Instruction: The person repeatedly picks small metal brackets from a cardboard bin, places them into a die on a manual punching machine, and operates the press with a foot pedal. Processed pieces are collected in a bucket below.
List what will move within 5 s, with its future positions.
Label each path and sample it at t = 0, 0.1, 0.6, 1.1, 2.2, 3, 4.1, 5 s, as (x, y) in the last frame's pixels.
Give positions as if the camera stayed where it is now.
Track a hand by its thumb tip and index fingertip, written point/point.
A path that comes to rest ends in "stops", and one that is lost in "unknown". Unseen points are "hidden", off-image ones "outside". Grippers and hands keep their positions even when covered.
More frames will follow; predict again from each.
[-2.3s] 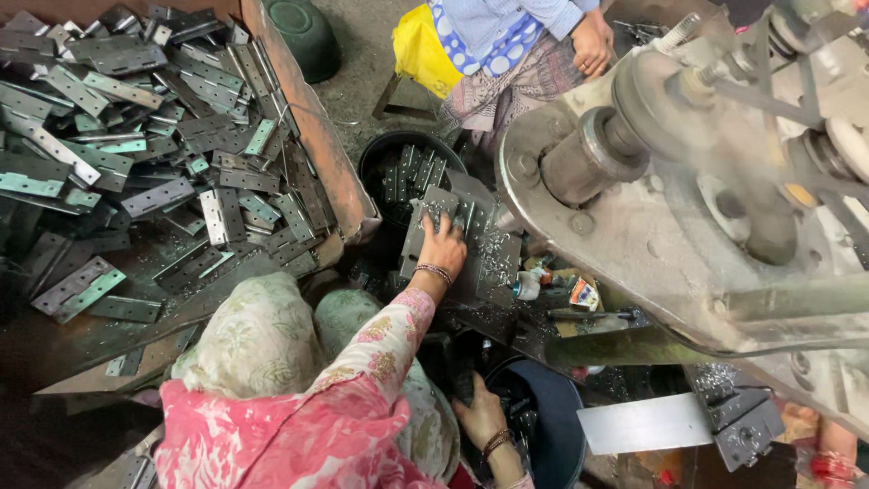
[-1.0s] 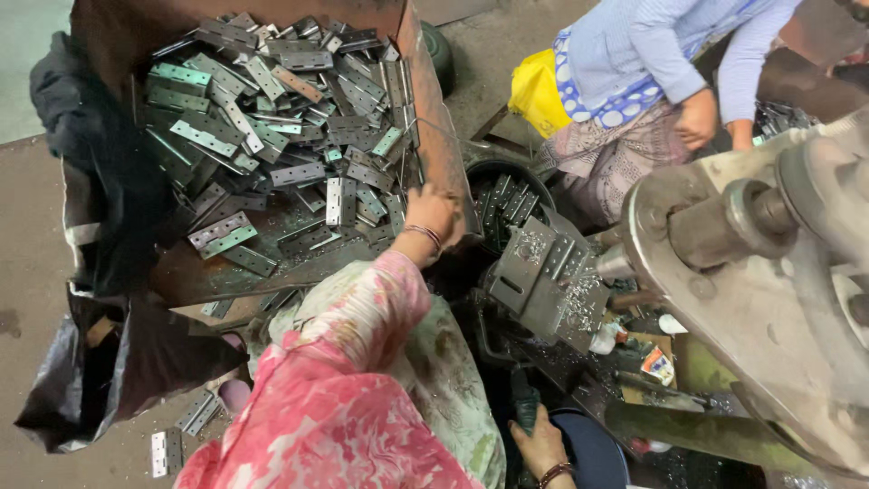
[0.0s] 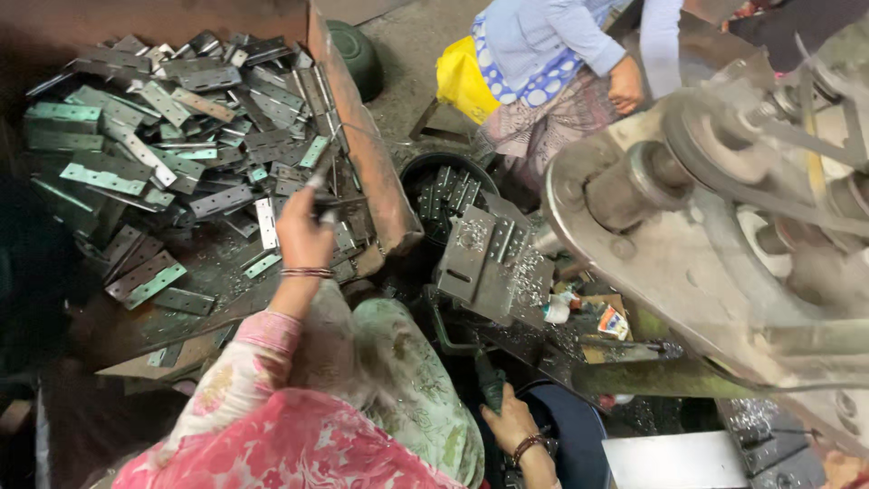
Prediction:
black machine lever handle: (492, 384) (487, 384) (475, 389) (477, 399) (466, 406) (479, 404) (476, 386) (476, 398)
small bunch of steel hinges: (322, 198) (410, 214) (481, 281) (485, 266) (493, 247) (494, 246) (475, 294) (477, 285)
left hand: (328, 213)/(318, 188) (393, 243)/(406, 208) (478, 324)/(485, 301) (480, 308)/(474, 298) (487, 274)/(484, 265) (489, 273)/(484, 267) (458, 325)/(461, 310) (471, 315)/(469, 291)
right hand: (482, 408)/(502, 388) (479, 406)/(498, 385) (468, 407)/(492, 380) (469, 417)/(492, 386) (455, 421)/(480, 396) (470, 421)/(490, 395) (469, 401)/(490, 376) (476, 336)/(486, 304)

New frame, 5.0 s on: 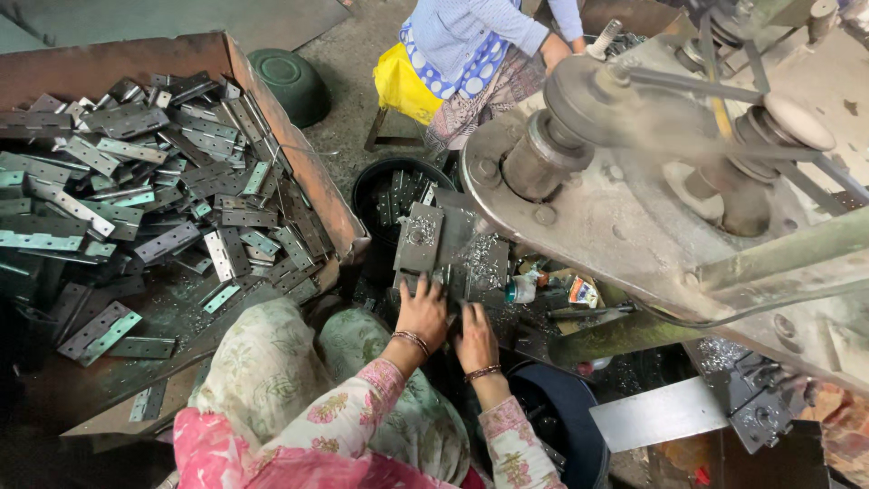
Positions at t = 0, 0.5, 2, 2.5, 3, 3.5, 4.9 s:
black machine lever handle: (467, 394) (467, 400) (469, 403) (475, 400) (468, 401) (503, 369) (494, 385)
small bunch of steel hinges: (445, 283) (452, 271) (454, 242) (455, 239) (452, 234) hidden hidden
small bunch of steel hinges: (100, 331) (100, 331) (100, 331) (100, 331) (100, 331) (100, 331) (136, 308)
left hand: (448, 313)/(442, 290) (456, 301)/(447, 290) (455, 267)/(449, 262) (454, 276)/(448, 268) (450, 275)/(452, 259) (222, 299)/(220, 291) (154, 316)/(140, 291)
right hand: (456, 333)/(460, 299) (463, 420)/(487, 377) (465, 424)/(480, 391) (470, 418)/(485, 386) (464, 414)/(482, 378) (493, 392)/(511, 355) (490, 409)/(507, 385)

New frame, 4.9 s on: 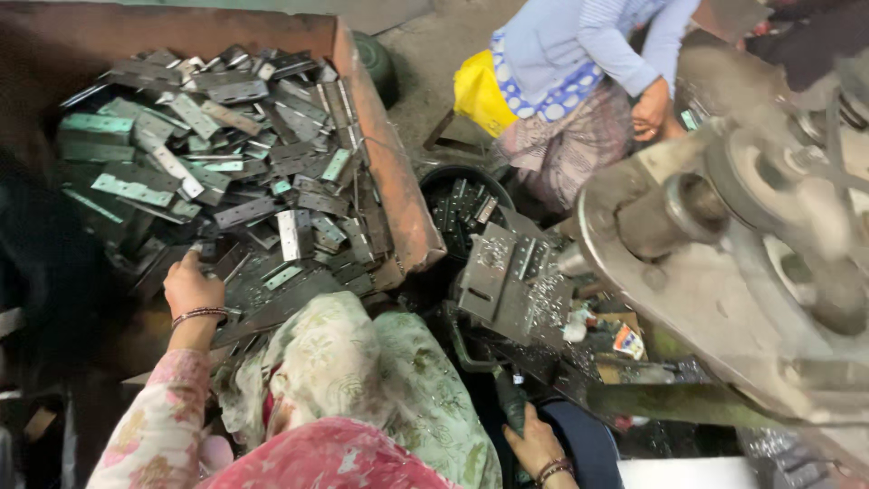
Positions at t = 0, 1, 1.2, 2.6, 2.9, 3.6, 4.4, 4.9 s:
black machine lever handle: (513, 405) (487, 399) (484, 404) (486, 420) (467, 426) (488, 403) (493, 401) (497, 400)
small bunch of steel hinges: (204, 261) (490, 290) (498, 276) (510, 260) (514, 253) (488, 309) (505, 302) (498, 296)
left hand: (209, 269)/(200, 243) (481, 334)/(473, 323) (488, 318)/(480, 308) (501, 284)/(496, 277) (505, 280)/(498, 272) (466, 342)/(466, 327) (477, 300)/(483, 275) (491, 321)/(483, 307)
right hand: (506, 428)/(525, 407) (478, 418)/(500, 393) (478, 426)/(499, 399) (477, 435)/(498, 405) (453, 436)/(482, 408) (479, 419)/(498, 394) (511, 335)/(521, 322) (491, 411)/(508, 379)

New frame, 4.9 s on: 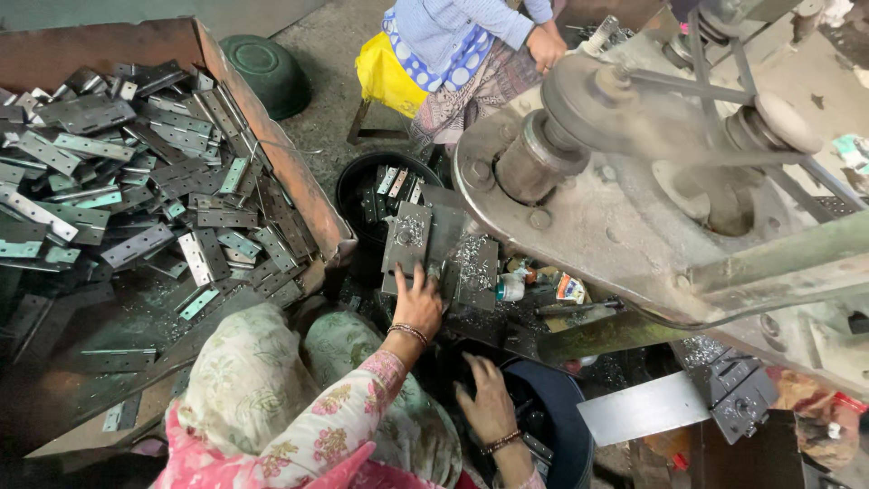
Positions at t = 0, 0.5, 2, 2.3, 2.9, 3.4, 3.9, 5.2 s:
black machine lever handle: (460, 376) (443, 400) (459, 396) (443, 402) (477, 372) (499, 380) (508, 383) (449, 383)
small bunch of steel hinges: (437, 276) (440, 259) (442, 234) (444, 232) hidden hidden hidden hidden
small bunch of steel hinges: hidden hidden hidden hidden hidden hidden (146, 324) (428, 277)
left hand: (441, 302)/(432, 289) (446, 289)/(436, 274) (442, 263)/(436, 255) (443, 263)/(437, 255) (272, 266)/(265, 255) (153, 352)/(167, 327) (153, 334)/(146, 313) (430, 309)/(435, 289)
right hand: (457, 388)/(467, 353) (440, 417)/(458, 383) (454, 416)/(468, 382) (442, 408)/(454, 378) (472, 394)/(487, 367) (493, 400)/(510, 373) (501, 405)/(514, 374) (441, 402)/(460, 377)

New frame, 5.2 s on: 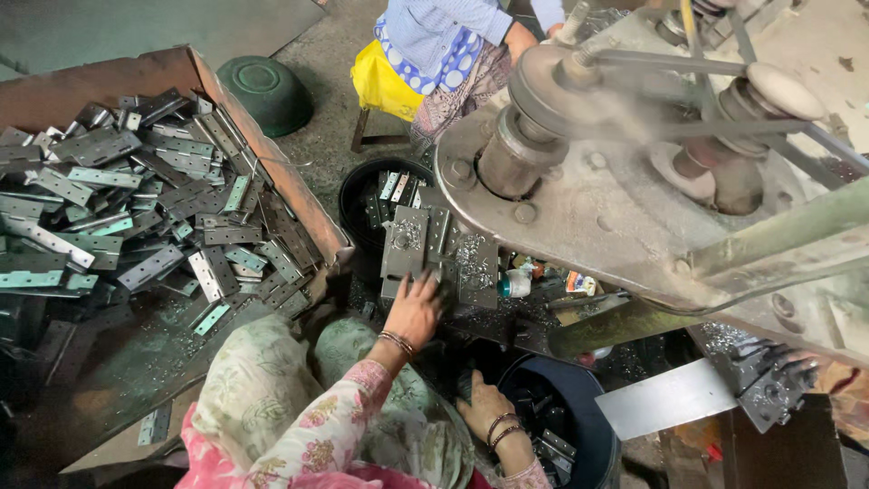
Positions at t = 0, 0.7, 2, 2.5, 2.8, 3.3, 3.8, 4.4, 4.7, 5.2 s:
black machine lever handle: (466, 383) (455, 395) (469, 395) (471, 390) (468, 387) (469, 366) (461, 377) (453, 390) (472, 392) (474, 398)
small bunch of steel hinges: (437, 278) (442, 259) (448, 234) (446, 245) (440, 293) (444, 293) (449, 279) (441, 268) (444, 259) (447, 243)
left hand: (441, 310)/(445, 290) (445, 302)/(451, 283) (447, 256)/(443, 251) (441, 275)/(438, 266) (430, 329)/(428, 314) (434, 310)/(436, 290) (443, 295)/(440, 275) (442, 305)/(440, 291) (443, 291)/(440, 281) (446, 273)/(441, 266)
right hand: (458, 402)/(477, 376) (453, 411)/(469, 381) (469, 418)/(484, 384) (467, 413)/(483, 381) (463, 407)/(481, 373) (480, 343)/(495, 318) (462, 321)/(464, 297) (454, 412)/(468, 374) (467, 419)/(480, 374) (472, 416)/(486, 381)

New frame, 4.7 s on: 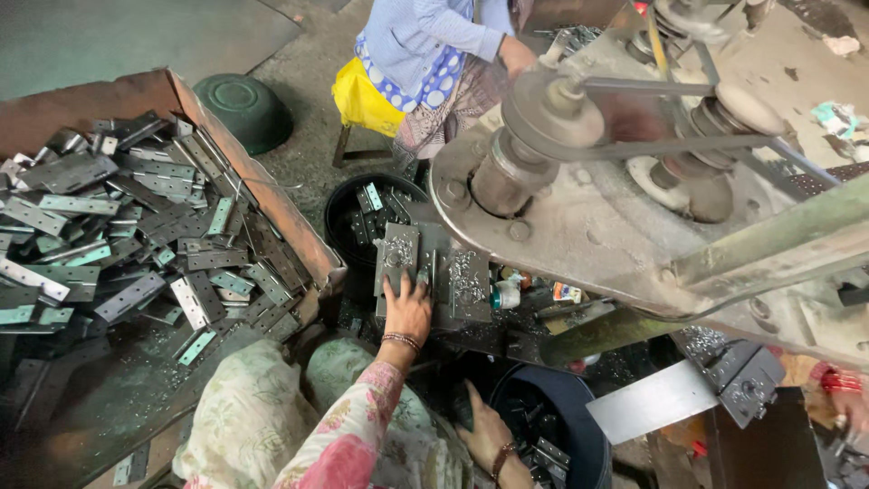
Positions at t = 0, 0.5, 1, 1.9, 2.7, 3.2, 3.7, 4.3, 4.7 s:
black machine lever handle: (462, 405) (464, 410) (460, 412) (494, 386) (475, 384) (441, 375) (446, 394) (455, 389) (459, 385)
small bunch of steel hinges: (429, 272) (431, 256) (434, 245) hidden hidden hidden hidden hidden hidden
small bunch of steel hinges: (197, 299) (197, 299) (197, 299) (199, 302) (187, 319) (284, 267) (433, 303) (429, 291) (430, 282)
left hand: (429, 304)/(425, 294) (431, 286)/(426, 279) (436, 271)/(431, 265) (230, 312)/(209, 302) (212, 312)/(168, 311) (270, 268)/(250, 240) (429, 342)/(427, 314) (427, 336)/(439, 310) (431, 323)/(447, 296)
right hand: (459, 432)/(469, 385) (463, 429)/(475, 392) (458, 427)/(476, 392) (488, 404)/(497, 366) (474, 397)/(478, 363) (442, 401)/(459, 374) (445, 413)/(460, 386) (451, 410)/(467, 377) (454, 405)/(473, 372)

